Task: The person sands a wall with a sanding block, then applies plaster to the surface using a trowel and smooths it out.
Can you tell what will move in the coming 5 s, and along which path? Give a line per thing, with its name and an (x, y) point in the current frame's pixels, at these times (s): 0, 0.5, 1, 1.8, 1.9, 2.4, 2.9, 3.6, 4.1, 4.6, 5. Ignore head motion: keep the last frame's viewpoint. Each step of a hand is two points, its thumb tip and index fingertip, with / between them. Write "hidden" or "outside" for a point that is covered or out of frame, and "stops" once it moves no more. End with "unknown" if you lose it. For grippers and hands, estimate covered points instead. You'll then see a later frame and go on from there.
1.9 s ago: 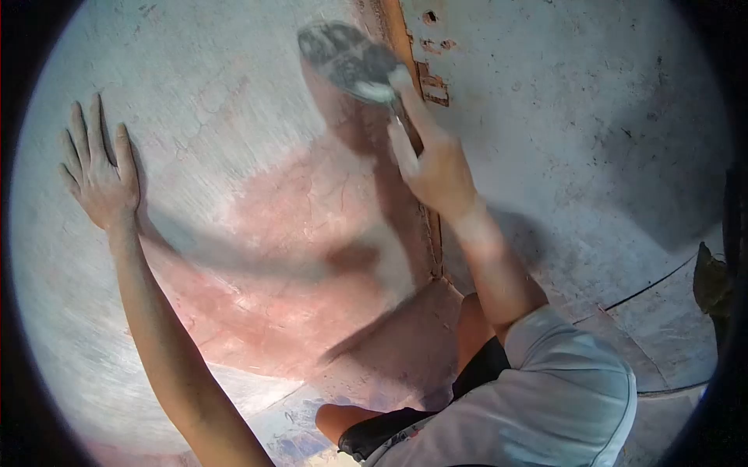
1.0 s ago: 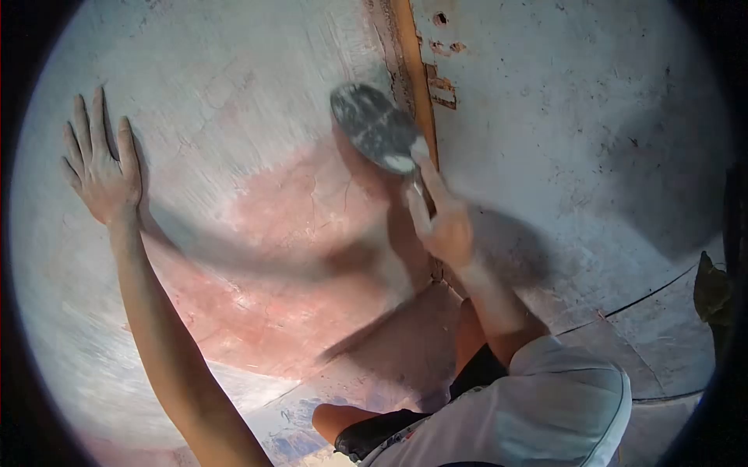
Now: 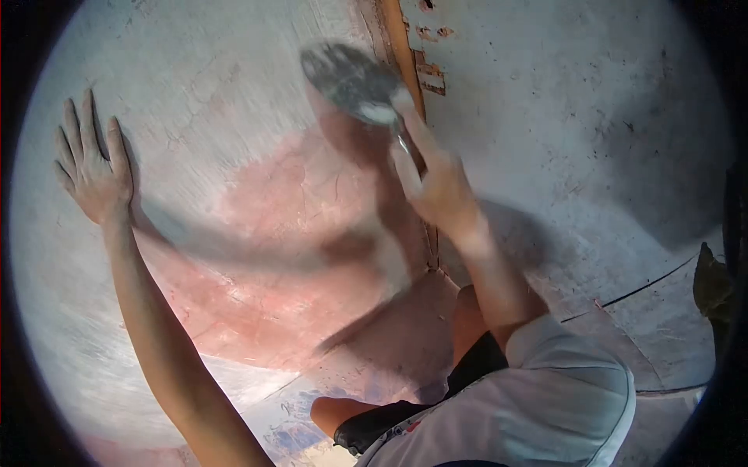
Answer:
oval metal trowel: (354, 84) (339, 73) (349, 80) (374, 143) (363, 107) (364, 81) (360, 53) (378, 142) (372, 124) (360, 95) (373, 140)
right hand: (400, 149)/(403, 100) (384, 141)/(389, 91) (388, 148)/(388, 106) (394, 190)/(396, 159) (390, 168)/(395, 133) (399, 144)/(403, 102) (397, 120)/(401, 77) (409, 196)/(412, 161) (411, 178)/(414, 140) (397, 161)/(403, 114) (402, 192)/(408, 150)

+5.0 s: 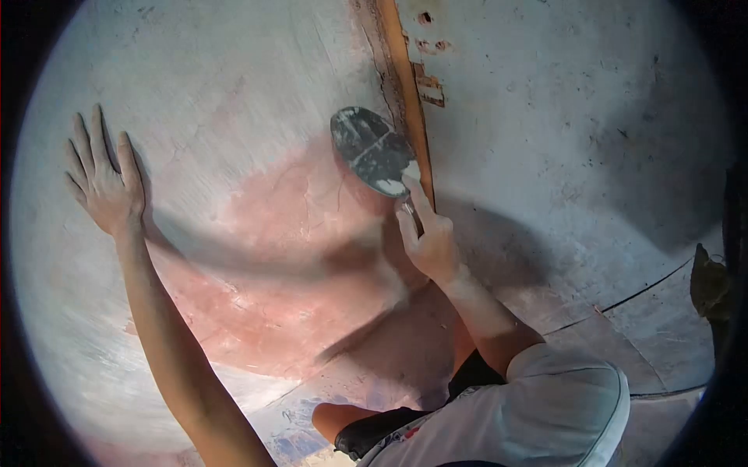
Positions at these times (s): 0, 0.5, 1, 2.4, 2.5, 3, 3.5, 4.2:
oval metal trowel: (374, 152) (380, 148) (347, 90) outside (329, 9) (333, 1) (331, 12) (364, 74)
right hand: (402, 202)/(409, 161) (394, 206)/(407, 168) (361, 159)/(382, 111) (355, 46)/outside (364, 82)/(376, 31) (344, 79)/(376, 27) (337, 92)/(376, 41) (376, 153)/(400, 108)

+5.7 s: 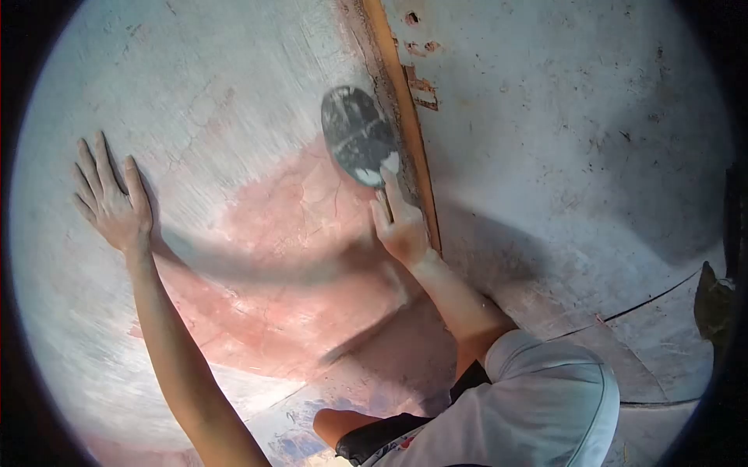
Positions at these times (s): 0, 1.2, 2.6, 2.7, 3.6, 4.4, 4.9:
oval metal trowel: (360, 138) (359, 303) (255, 364) (216, 345) (224, 318) (194, 363) (197, 355)
right hand: (379, 204)/(388, 174) (388, 330)/(385, 305) (276, 396)/(274, 383) (246, 378)/(253, 372) (235, 375)/(222, 332) (204, 392)/(180, 381) (199, 384)/(174, 372)

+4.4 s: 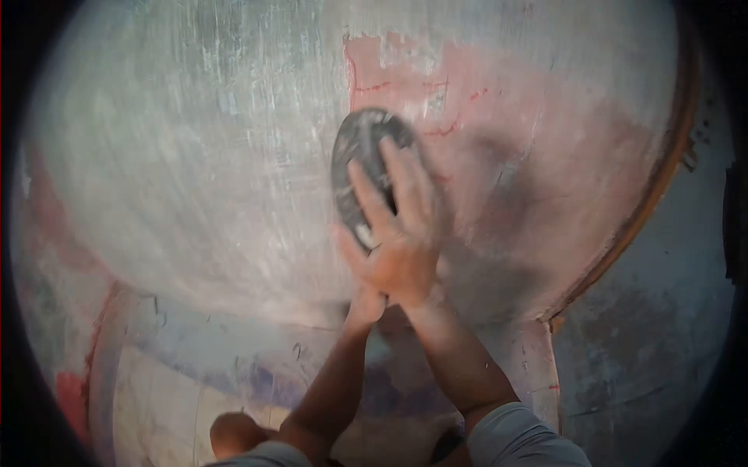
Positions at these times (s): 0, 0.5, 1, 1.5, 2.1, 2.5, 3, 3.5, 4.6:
oval metal trowel: (368, 177) (353, 180) (353, 134) (363, 173) (376, 154) (363, 173) (365, 155) (360, 151) (366, 159)
left hand: (368, 256)/(383, 216) (351, 253)/(373, 270) (364, 225)/(381, 222) (371, 248)/(383, 229) (379, 232)/(390, 222) (365, 237)/(379, 233) (376, 224)/(394, 223) (366, 231)/(383, 226) (372, 225)/(388, 228)
right hand: (345, 223)/(358, 164) (315, 214)/(314, 160) (312, 164)/(312, 106) (327, 193)/(325, 141) (321, 176)/(327, 119) (323, 194)/(321, 137) (317, 179)/(316, 120) (317, 176)/(315, 118) (323, 187)/(327, 124)

